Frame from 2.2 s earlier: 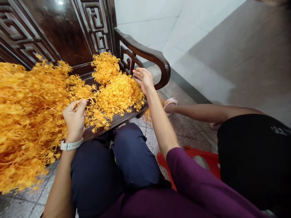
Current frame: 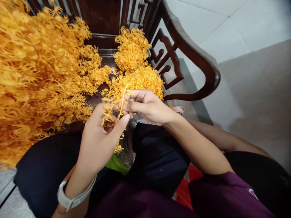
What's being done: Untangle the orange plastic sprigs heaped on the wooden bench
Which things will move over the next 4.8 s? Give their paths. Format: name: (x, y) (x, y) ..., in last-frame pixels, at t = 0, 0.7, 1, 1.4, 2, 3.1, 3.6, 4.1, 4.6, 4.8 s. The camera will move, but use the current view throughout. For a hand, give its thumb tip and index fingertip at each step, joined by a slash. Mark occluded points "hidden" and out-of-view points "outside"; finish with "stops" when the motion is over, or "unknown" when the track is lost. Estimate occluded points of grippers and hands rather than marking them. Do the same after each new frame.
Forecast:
orange plastic sprig: (116, 112) (114, 120) (118, 118) (116, 116) (114, 112) (111, 101) (109, 103) (115, 106) (115, 108) (112, 123)
left hand: (127, 115)/(122, 111) (120, 118)/(124, 113) (124, 110)/(124, 110) (119, 106)/(115, 111) (109, 101)/(110, 100) (119, 102)/(110, 100) (117, 104)/(110, 101) (127, 108)/(118, 110) (124, 111)/(115, 111) (121, 120)/(110, 119)
right hand: (121, 109)/(126, 109) (128, 93)/(136, 107) (127, 110)/(125, 103) (127, 121)/(128, 118) (158, 69)/(159, 61) (128, 82)/(134, 90) (123, 114)/(116, 101) (128, 79)/(131, 93) (126, 80)/(129, 88) (154, 55)/(153, 71)

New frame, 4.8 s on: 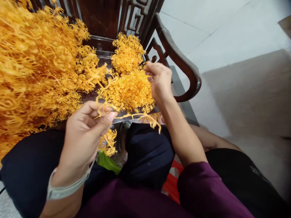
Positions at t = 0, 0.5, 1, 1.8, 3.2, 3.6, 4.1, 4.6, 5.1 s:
orange plastic sprig: (108, 115) (102, 108) (101, 109) (128, 106) (116, 107) (120, 108) (121, 107) (104, 120) (104, 126)
left hand: (117, 113)/(107, 111) (107, 102)/(102, 99) (100, 96)/(93, 96) (127, 115)/(119, 100) (118, 107)/(119, 113) (122, 111)/(123, 119) (124, 113)/(122, 124) (100, 107)/(104, 116) (97, 103)/(103, 114)
right hand: (147, 60)/(146, 73) (141, 79)/(142, 82) (116, 125)/(114, 115) (141, 67)/(134, 85) (124, 96)/(126, 98) (137, 82)/(135, 93) (140, 62)/(137, 83) (140, 63)/(140, 75) (139, 75)/(133, 79)

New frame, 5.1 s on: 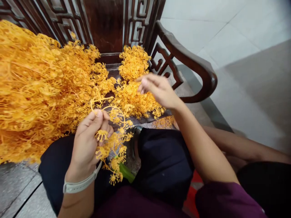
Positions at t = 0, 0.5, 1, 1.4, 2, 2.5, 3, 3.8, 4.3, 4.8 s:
orange plastic sprig: (111, 130) (124, 111) (117, 123) (110, 121) (117, 114) (124, 120) (112, 126) (108, 121) (125, 119) (120, 124)
left hand: (105, 110)/(110, 120) (127, 114)/(123, 127) (113, 112)/(114, 122) (100, 109)/(108, 117) (121, 114)/(125, 122) (123, 121)/(126, 131) (107, 112)/(113, 119) (99, 108)/(107, 112) (127, 112)/(129, 119) (124, 123)/(126, 130)
right hand: (141, 82)/(137, 86) (144, 75)/(148, 77) (156, 74)/(156, 73) (129, 110)/(125, 106) (138, 73)/(138, 87) (153, 61)/(151, 77) (151, 78)/(156, 74) (124, 122)/(125, 114) (144, 74)/(144, 83) (154, 64)/(153, 72)

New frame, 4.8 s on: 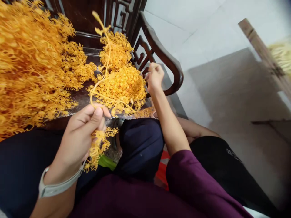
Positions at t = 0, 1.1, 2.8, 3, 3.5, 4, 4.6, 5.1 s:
orange plastic sprig: (102, 109) (88, 110) (87, 108) (93, 105) (96, 106) (97, 106) (106, 91) (90, 74)
left hand: (107, 108)/(110, 115) (86, 97)/(89, 107) unknown
right hand: (137, 53)/(136, 62) (104, 103)/(107, 106) (120, 124)/(126, 119) (129, 116)/(131, 112) (129, 98)/(135, 99) (132, 90)/(137, 94) (135, 73)/(128, 79) (153, 37)/(153, 53)

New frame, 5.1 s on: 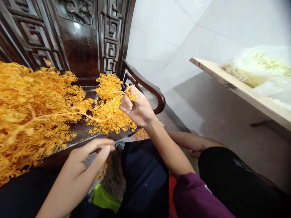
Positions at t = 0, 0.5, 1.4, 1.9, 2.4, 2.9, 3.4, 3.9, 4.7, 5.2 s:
orange plastic sprig: (86, 114) (91, 134) (55, 185) (66, 176) (112, 105) (118, 104) (116, 105) (115, 106) (118, 114) (116, 125)
right hand: (127, 86)/(130, 93) (90, 137)/(99, 132) (117, 93)/(118, 101) (122, 98)/(122, 95) (110, 115)/(109, 105) (120, 106)/(121, 109) (118, 105)/(119, 106) (119, 104)/(119, 106) (142, 88)/(139, 94) (123, 98)/(126, 96)

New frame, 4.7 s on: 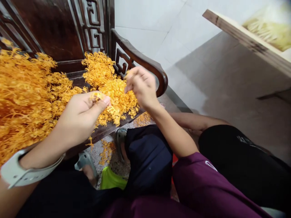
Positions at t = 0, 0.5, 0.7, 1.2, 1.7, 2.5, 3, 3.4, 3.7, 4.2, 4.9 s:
orange plastic sprig: (105, 106) (108, 120) (102, 120) (102, 122) (100, 108) (102, 100) (109, 124) (101, 104) (99, 102) (92, 92) (86, 87)
left hand: (107, 101)/(97, 114) (112, 105)/(100, 118) (111, 105)/(97, 118) (110, 102)/(93, 116) (104, 103)/(98, 114) (111, 103)/(104, 108) (115, 117)/(101, 127) (112, 105)/(108, 111) (111, 101)/(108, 104) (103, 94)/(100, 100) (88, 88)/(82, 101)
right hand: (134, 67)/(133, 76) (114, 84)/(119, 81) (115, 78)/(114, 81) (101, 90)/(108, 94) (120, 77)/(124, 77) (102, 78)/(109, 88) (136, 60)/(136, 74) (120, 82)/(120, 81) (118, 85)/(116, 78) (105, 93)/(104, 87) (87, 82)/(92, 81)

